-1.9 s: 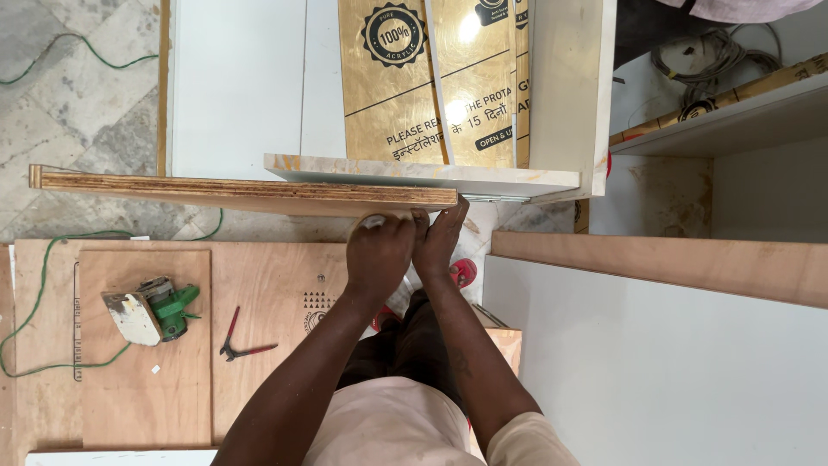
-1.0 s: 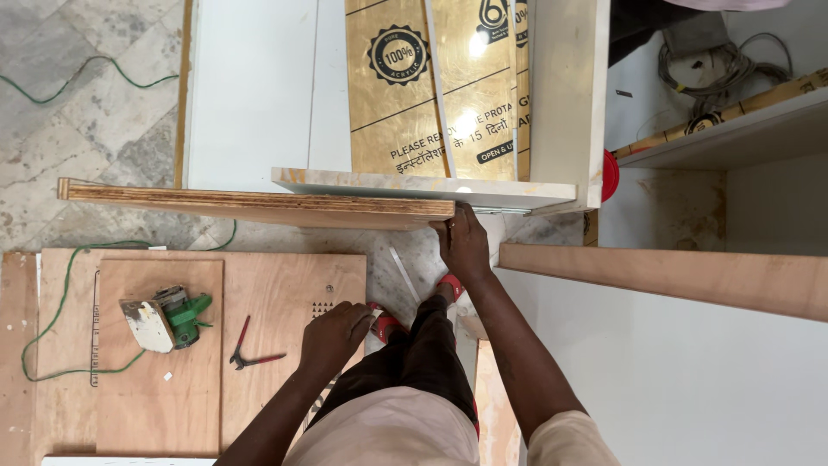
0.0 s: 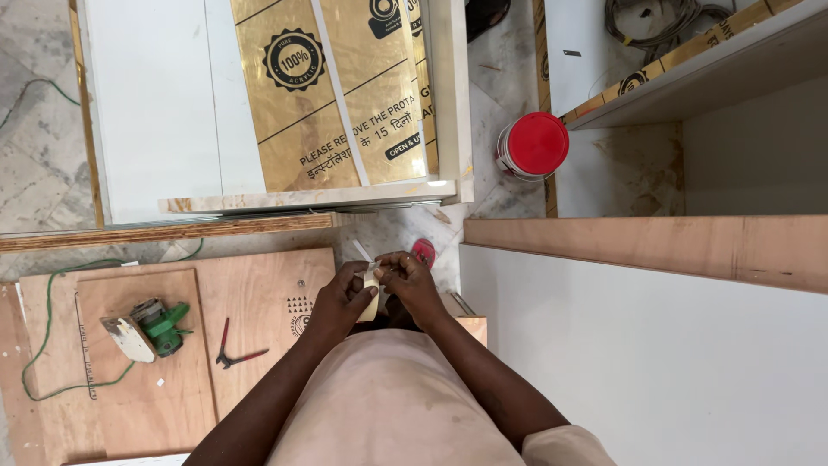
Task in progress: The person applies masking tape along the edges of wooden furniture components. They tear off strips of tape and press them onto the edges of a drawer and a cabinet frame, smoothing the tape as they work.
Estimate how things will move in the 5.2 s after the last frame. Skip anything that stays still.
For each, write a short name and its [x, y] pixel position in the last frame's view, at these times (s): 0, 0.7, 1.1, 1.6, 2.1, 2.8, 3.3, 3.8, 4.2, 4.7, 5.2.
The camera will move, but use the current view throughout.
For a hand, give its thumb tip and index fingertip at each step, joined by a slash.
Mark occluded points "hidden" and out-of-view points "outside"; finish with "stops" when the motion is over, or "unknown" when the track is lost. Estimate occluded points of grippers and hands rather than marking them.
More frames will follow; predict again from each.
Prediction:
masking tape roll: [367, 298] [377, 287] [412, 271] [426, 260] [396, 243] [394, 241] [392, 241] [387, 251] [430, 267] [451, 273] [421, 243]
left hand: [374, 290]/[368, 268] [385, 273]/[367, 256] [416, 257]/[400, 244] [420, 248]/[404, 240] [415, 291]/[406, 278] [399, 298]/[397, 292] [395, 313]/[395, 300] [414, 320]/[408, 303] [408, 261]/[411, 233] [420, 251]/[425, 236] [386, 191]/[389, 186]
right hand: [378, 271]/[377, 262] [391, 251]/[390, 248] [414, 270]/[422, 248] [422, 275]/[431, 244] [405, 246]/[402, 223] [410, 230]/[400, 214] [403, 232]/[395, 214] [406, 236]/[392, 223] [426, 250]/[410, 244] [465, 266]/[453, 246] [445, 224]/[440, 218]

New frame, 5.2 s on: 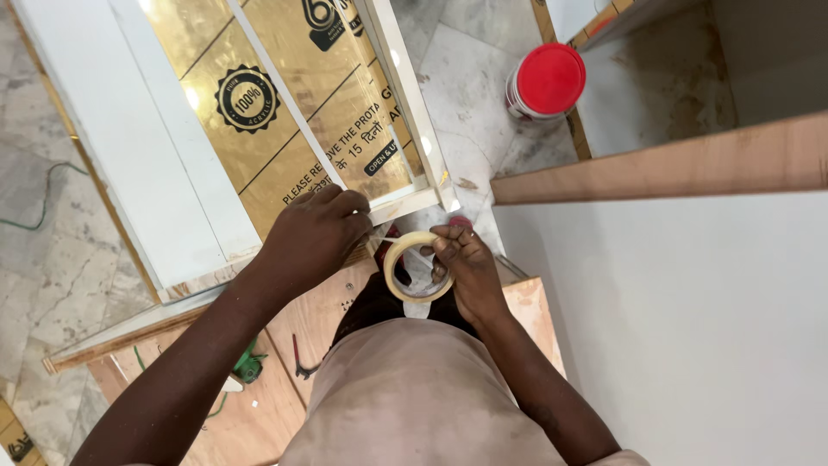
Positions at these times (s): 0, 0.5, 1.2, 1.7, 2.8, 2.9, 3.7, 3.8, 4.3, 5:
masking tape roll: [419, 267] [414, 256] [413, 249] [418, 243] [429, 236] [429, 237] [431, 236] [429, 239] [427, 262] hidden
left hand: [360, 235]/[362, 227] [342, 246]/[356, 227] [377, 274]/[373, 235] [420, 301]/[418, 267] [425, 280]/[416, 262] [420, 267]/[418, 255] [414, 236]/[408, 221] [413, 236]/[408, 223] [416, 235]/[411, 225] [406, 242]/[399, 225]
right hand: [438, 241]/[433, 233] [429, 230]/[423, 226] [422, 219]/[419, 216] [428, 221]/[430, 214] [440, 208]/[434, 212] [439, 208]/[435, 212] [433, 209]/[434, 208] [430, 212]/[431, 211] [420, 233]/[405, 222] [412, 251]/[399, 238]

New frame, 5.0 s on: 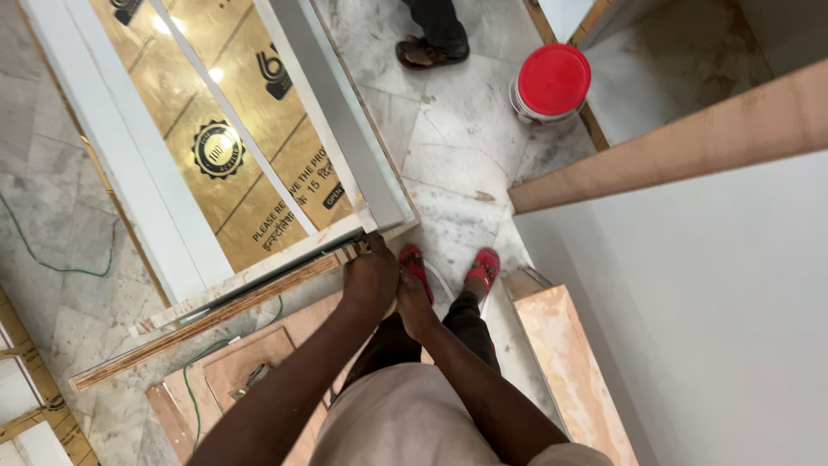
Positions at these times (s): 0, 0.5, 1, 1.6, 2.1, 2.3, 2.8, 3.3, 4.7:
masking tape roll: hidden hidden [371, 307] [371, 313] [357, 304] [366, 292] [371, 290] [372, 295] [325, 357]
left hand: [381, 268]/[374, 252] [364, 305]/[367, 283] [376, 279]/[365, 271] [363, 275]/[354, 288] [351, 273]/[343, 283] [350, 273]/[342, 278] [353, 275]/[345, 268] [360, 277]/[347, 262] [318, 379]/[322, 355]
right hand: [394, 276]/[383, 264] [376, 283]/[372, 261] [374, 295]/[371, 273] [374, 308]/[371, 291] [380, 254]/[383, 237] [369, 263]/[377, 244] [369, 257]/[382, 244] [373, 254]/[384, 244] [407, 290]/[403, 270]

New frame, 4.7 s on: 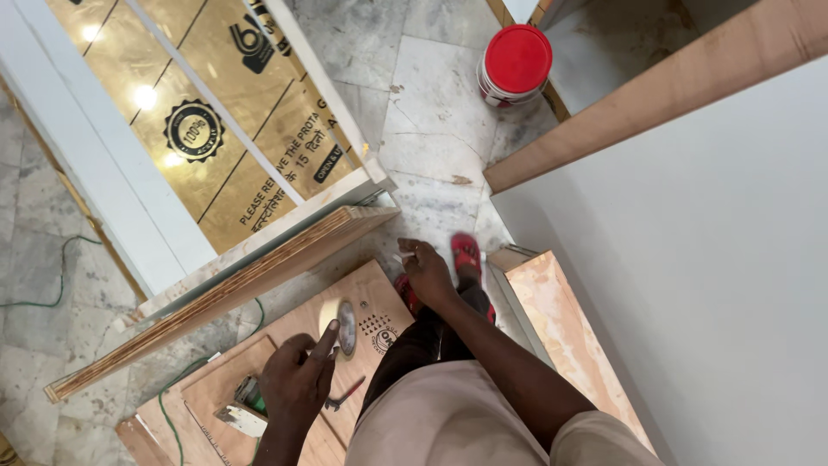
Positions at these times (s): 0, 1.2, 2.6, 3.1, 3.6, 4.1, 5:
masking tape roll: [338, 328] [420, 285] [439, 247] [391, 276] [438, 226] [437, 246] [392, 279]
white drawer with gold film: [213, 129] [196, 142] stops
left hand: [332, 352]/[336, 324] [407, 315]/[414, 281] [430, 279]/[437, 244] [363, 299]/[363, 259] [244, 198]/[239, 170] [282, 188]/[289, 183] [361, 200]/[345, 189]
right hand: [409, 260]/[402, 241] [396, 203]/[363, 191] [400, 202]/[385, 191] [418, 294]/[392, 267] [445, 193]/[434, 192] [436, 237]/[431, 224] [396, 272]/[390, 260]

